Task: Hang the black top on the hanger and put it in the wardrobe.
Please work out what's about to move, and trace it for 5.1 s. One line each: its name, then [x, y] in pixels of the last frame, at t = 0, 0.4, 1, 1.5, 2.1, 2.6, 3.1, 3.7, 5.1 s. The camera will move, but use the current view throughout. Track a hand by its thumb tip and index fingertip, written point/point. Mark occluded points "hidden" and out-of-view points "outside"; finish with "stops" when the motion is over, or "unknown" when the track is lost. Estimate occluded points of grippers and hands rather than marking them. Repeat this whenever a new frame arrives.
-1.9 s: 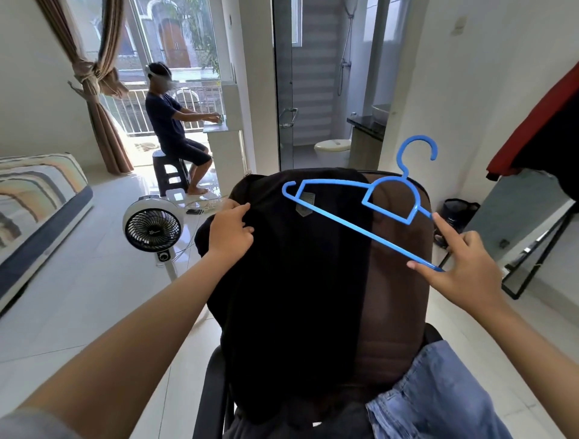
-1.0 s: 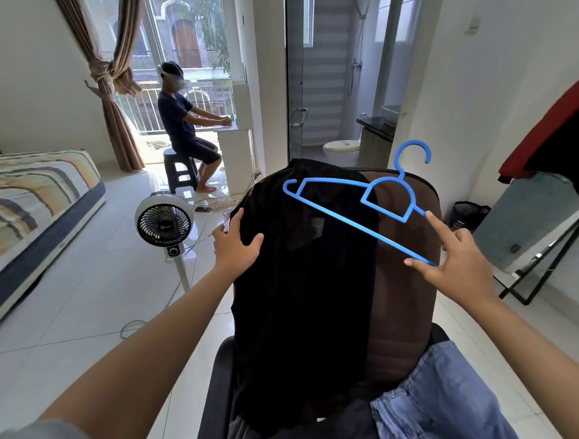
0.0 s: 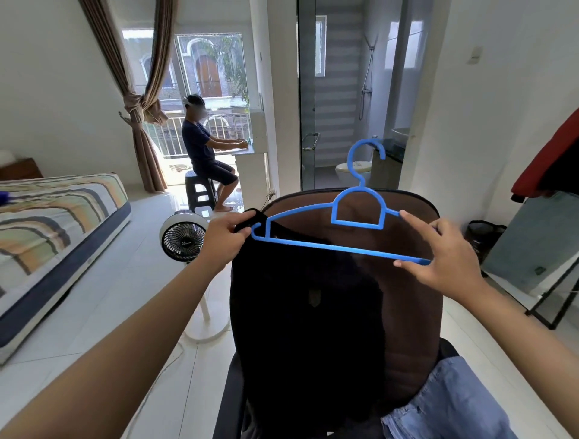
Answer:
black long-sleeved top: [306, 330] [298, 370] [284, 365] [280, 396] [297, 389] [328, 403] [366, 416] outside hidden
blue plastic hanger: [357, 224] [352, 235] [329, 236] [327, 240] [339, 227] [302, 241] [369, 272] [386, 269] hidden
left hand: [248, 229]/[252, 210] [267, 227]/[283, 204] [307, 200]/[327, 173] [295, 201]/[311, 171] [304, 193]/[317, 180] [261, 217]/[278, 214] [329, 234]/[350, 228] [319, 256]/[341, 248] unknown
right hand: [396, 265]/[404, 211] [394, 279]/[406, 221] [362, 280]/[390, 219] [349, 333]/[344, 293] [364, 359]/[369, 342] [477, 293]/[492, 301] [434, 294]/[460, 284] [456, 252]/[451, 233] unknown

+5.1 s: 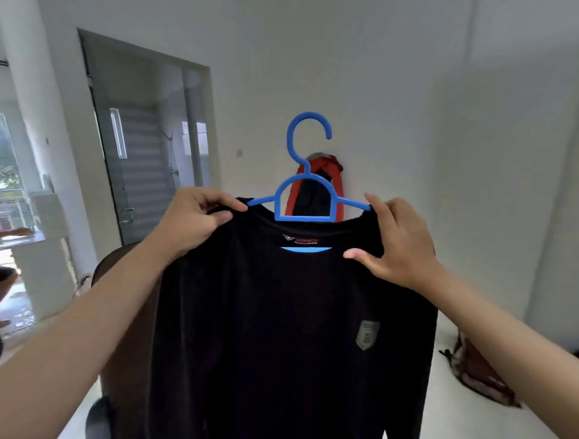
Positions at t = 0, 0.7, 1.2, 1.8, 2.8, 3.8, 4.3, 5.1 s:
black long-sleeved top: [294, 339] outside outside outside outside hidden hidden hidden
blue plastic hanger: [306, 215] outside outside outside hidden hidden hidden hidden
left hand: [230, 214]/[247, 208] outside outside outside outside unknown
right hand: [346, 248]/[372, 194] outside unknown

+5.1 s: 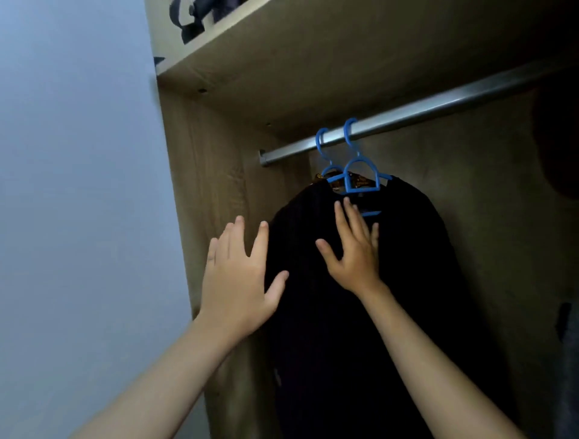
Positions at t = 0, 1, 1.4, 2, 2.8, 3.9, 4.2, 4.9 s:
white wardrobe door: [90, 226] outside outside hidden [334, 368] hidden hidden hidden

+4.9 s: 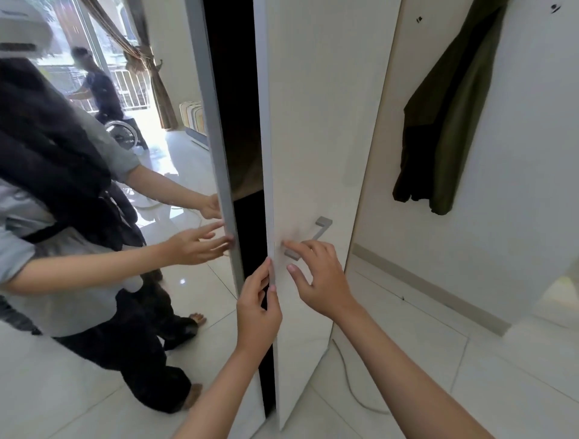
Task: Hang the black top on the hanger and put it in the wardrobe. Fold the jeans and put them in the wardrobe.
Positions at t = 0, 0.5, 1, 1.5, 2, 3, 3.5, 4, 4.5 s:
white wardrobe door: [318, 163] [436, 198] [535, 180] [523, 104] [481, 88] [538, 345] hidden hidden hidden
left hand: [273, 287]/[269, 258] [386, 313]/[394, 300] [512, 277]/[488, 227] [500, 191]/[485, 119] [493, 181]/[487, 117] outside unknown
right hand: [291, 262]/[286, 240] [410, 275]/[426, 239] [533, 234]/[563, 197] [542, 164]/outside [526, 159]/outside unknown

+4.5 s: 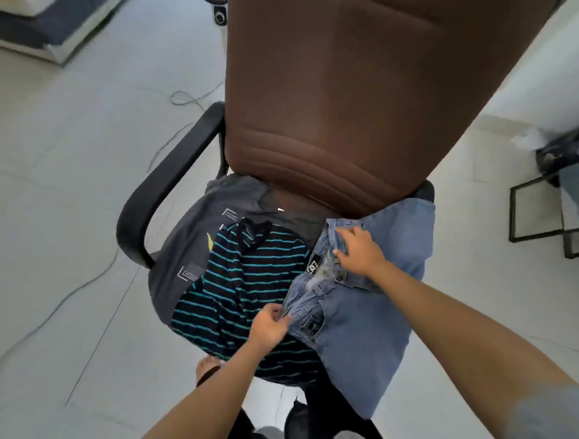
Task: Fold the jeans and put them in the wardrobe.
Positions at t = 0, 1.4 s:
left hand: [292, 316]/[282, 312] [300, 328]/[297, 309]
right hand: [334, 248]/[338, 227] [349, 237]/[332, 228]

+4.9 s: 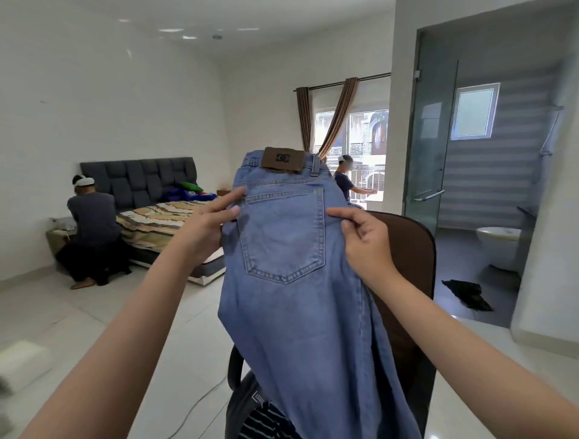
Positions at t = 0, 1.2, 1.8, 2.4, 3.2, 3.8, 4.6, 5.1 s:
blue jeans: [308, 312] [273, 320] [290, 331] [305, 324] [253, 301] [273, 311] [286, 312] [259, 313]
left hand: [243, 208]/[248, 188] [255, 233]/[232, 196] [217, 252]/[220, 228] [253, 270]/[252, 236] [237, 236]/[231, 202] [197, 223]/[207, 203] [247, 249]/[248, 215] [248, 232]/[241, 191]
right hand: [343, 221]/[328, 210] [325, 292]/[353, 252] [331, 239]/[322, 226] [329, 235]/[337, 200] [295, 296]/[290, 275] [297, 222]/[300, 192] [350, 227]/[353, 208] [314, 276]/[320, 244]

